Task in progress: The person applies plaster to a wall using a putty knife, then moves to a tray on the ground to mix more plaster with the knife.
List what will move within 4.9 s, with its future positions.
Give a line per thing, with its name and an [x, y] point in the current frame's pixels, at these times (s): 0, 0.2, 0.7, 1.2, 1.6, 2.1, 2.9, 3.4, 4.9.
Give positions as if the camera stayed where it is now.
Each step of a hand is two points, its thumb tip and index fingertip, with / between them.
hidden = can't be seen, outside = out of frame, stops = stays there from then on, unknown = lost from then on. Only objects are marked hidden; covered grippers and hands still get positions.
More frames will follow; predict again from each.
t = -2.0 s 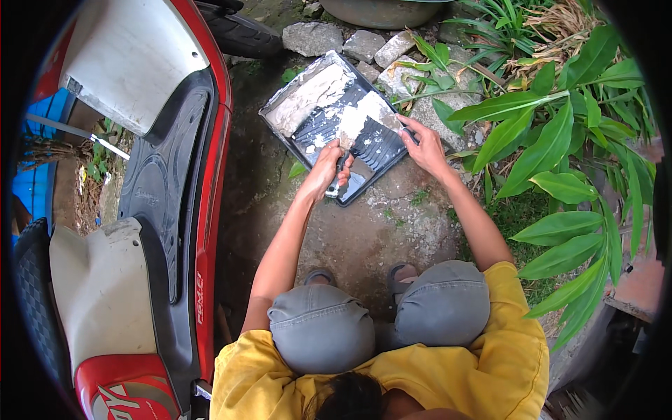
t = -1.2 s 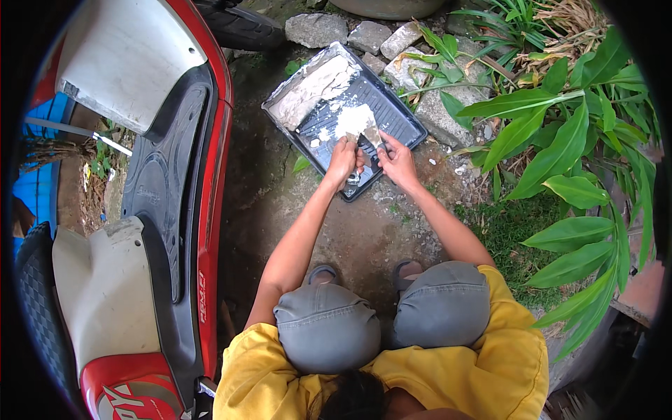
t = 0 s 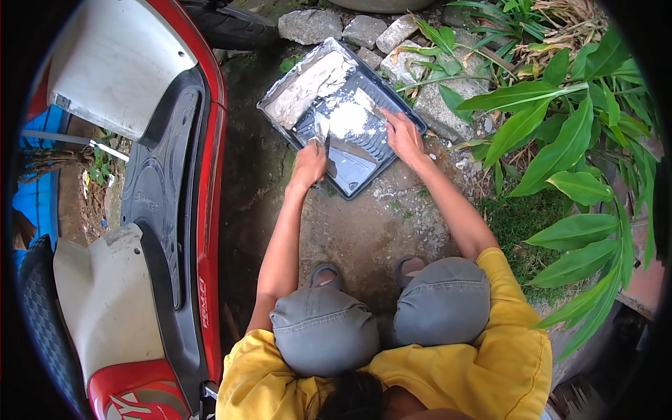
putty knife with plaster-smeared handle: [320, 144] [322, 146] [318, 147] [310, 148] [318, 146] [299, 145] [306, 143] [328, 147] [308, 146]
putty knife with dark blue handle: [380, 114] [363, 131] [376, 125] [377, 155] [376, 133] [341, 108] [367, 92] [386, 110] [380, 126]
left hand: [324, 144]/[324, 151] [325, 147]/[323, 149] [319, 148]/[316, 152] [310, 150]/[308, 155] [319, 149]/[317, 153] [300, 147]/[302, 153] [307, 146]/[307, 151] [327, 143]/[323, 142] [309, 152]/[306, 153]
right hand: [389, 124]/[382, 109] [379, 137]/[367, 123] [386, 131]/[378, 117] [383, 157]/[381, 146] [385, 139]/[379, 124] [350, 109]/[345, 104] [372, 92]/[364, 88] [394, 112]/[386, 100] [388, 132]/[381, 117]

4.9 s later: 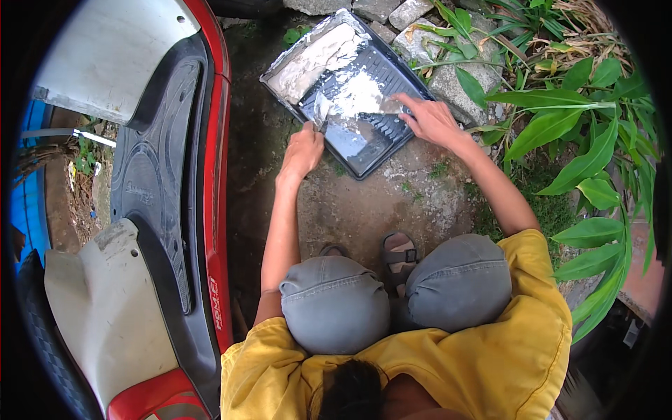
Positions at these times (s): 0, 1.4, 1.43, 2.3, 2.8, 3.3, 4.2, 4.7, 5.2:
putty knife with plaster-smeared handle: [316, 124] [338, 162] [339, 160] [333, 151] [324, 105] [326, 103] [326, 116] [326, 123] [338, 126]
putty knife with dark blue handle: [395, 106] [408, 105] [407, 105] [410, 132] [412, 129] [400, 112] [388, 98] [385, 88] [401, 88]
left hand: [318, 130]/[313, 131] [338, 161]/[338, 168] [339, 160]/[340, 167] [338, 144]/[335, 156] [330, 103]/[325, 108] [331, 97]/[323, 99] unknown
right hand: [403, 112]/[395, 96] [416, 113]/[419, 99] [416, 112]/[419, 98] [417, 140]/[420, 128] [419, 136]/[421, 125] [405, 117]/[409, 108] [399, 105]/[390, 97] [390, 94]/[388, 90] [416, 97]/[404, 82]

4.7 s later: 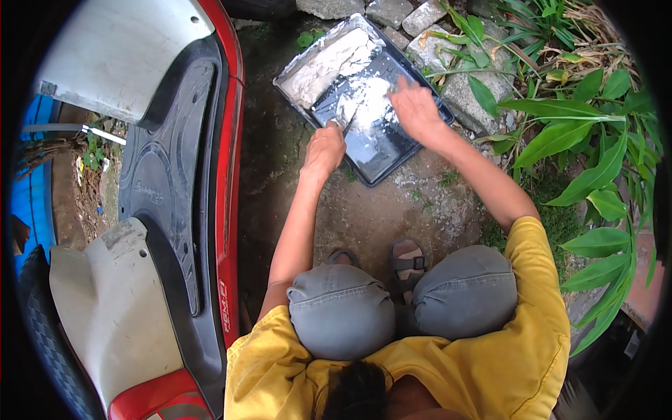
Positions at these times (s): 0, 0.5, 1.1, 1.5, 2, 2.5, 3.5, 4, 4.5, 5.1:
putty knife with plaster-smeared handle: [337, 128] [349, 132] [357, 131] [363, 126] [364, 129] [365, 127] [361, 135] [325, 122] [321, 120] [330, 119]
putty knife with dark blue handle: [397, 94] [412, 95] [394, 109] [401, 121] [404, 128] [413, 128] [403, 143] [412, 118] [430, 114] [413, 118]
left hand: [339, 127]/[332, 130] [351, 129]/[347, 136] [362, 118]/[365, 131] [368, 115]/[374, 123] [369, 120]/[376, 128] [367, 117]/[373, 127] [364, 121]/[370, 131] [327, 114]/[336, 123] [321, 115]/[318, 126] [333, 114]/[326, 123]
right hand: [401, 101]/[399, 97] [427, 104]/[416, 89] [408, 126]/[393, 107] [415, 140]/[401, 120] [419, 150]/[406, 128] [425, 148]/[414, 125] [405, 138]/[406, 154] [408, 122]/[409, 105] [443, 121]/[435, 103] [423, 125]/[416, 108]

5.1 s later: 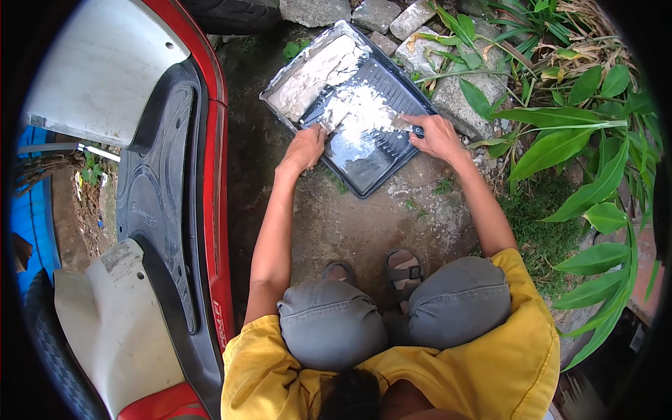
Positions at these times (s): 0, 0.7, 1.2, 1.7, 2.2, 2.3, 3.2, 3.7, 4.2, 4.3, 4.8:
putty knife with plaster-smeared handle: [320, 130] [326, 138] [339, 135] [338, 131] [329, 129] [330, 130] [313, 162] [335, 165] stops
putty knife with dark blue handle: [405, 125] [391, 123] [387, 118] [384, 118] [385, 128] [402, 131] [379, 154] [384, 136] [400, 129] [405, 130] [403, 124]
left hand: [323, 125]/[317, 134] [327, 132]/[327, 143] [343, 125]/[347, 138] [340, 118]/[347, 131] [331, 122]/[339, 133] [329, 122]/[337, 132] [312, 157]/[318, 165] [335, 164]/[341, 169] [331, 161]/[339, 166] [328, 161]/[336, 166] [333, 163]/[341, 167]
right hand: [415, 133]/[408, 114] [394, 131]/[391, 111] [405, 129]/[386, 113] [403, 134]/[382, 116] [405, 145]/[389, 128] [411, 147]/[399, 130] [385, 154]/[381, 146] [404, 144]/[390, 131] [409, 136]/[399, 119] [413, 135]/[406, 118] [405, 129]/[400, 108]

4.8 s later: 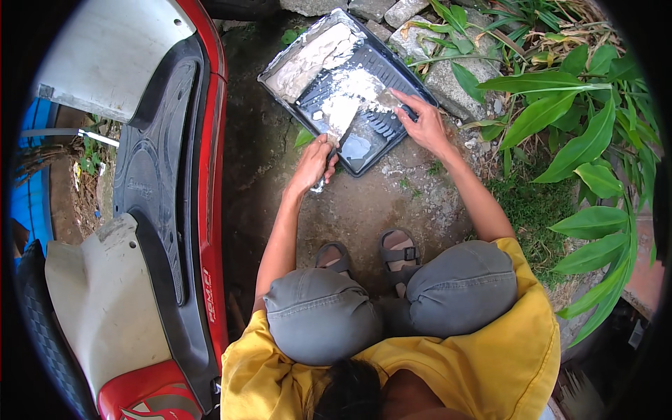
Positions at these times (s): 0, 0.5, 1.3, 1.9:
putty knife with plaster-smeared handle: [331, 142] [333, 140] [341, 130] [348, 123]
putty knife with dark blue handle: [397, 103] [395, 107] [385, 115] [395, 106]
left hand: [329, 140]/[336, 145] [331, 139]/[338, 143] [343, 127]/[348, 133] [352, 116]/[357, 123]
right hand: [399, 108]/[394, 88] [397, 111]/[392, 92] [388, 118]/[385, 100] [395, 106]/[395, 88]

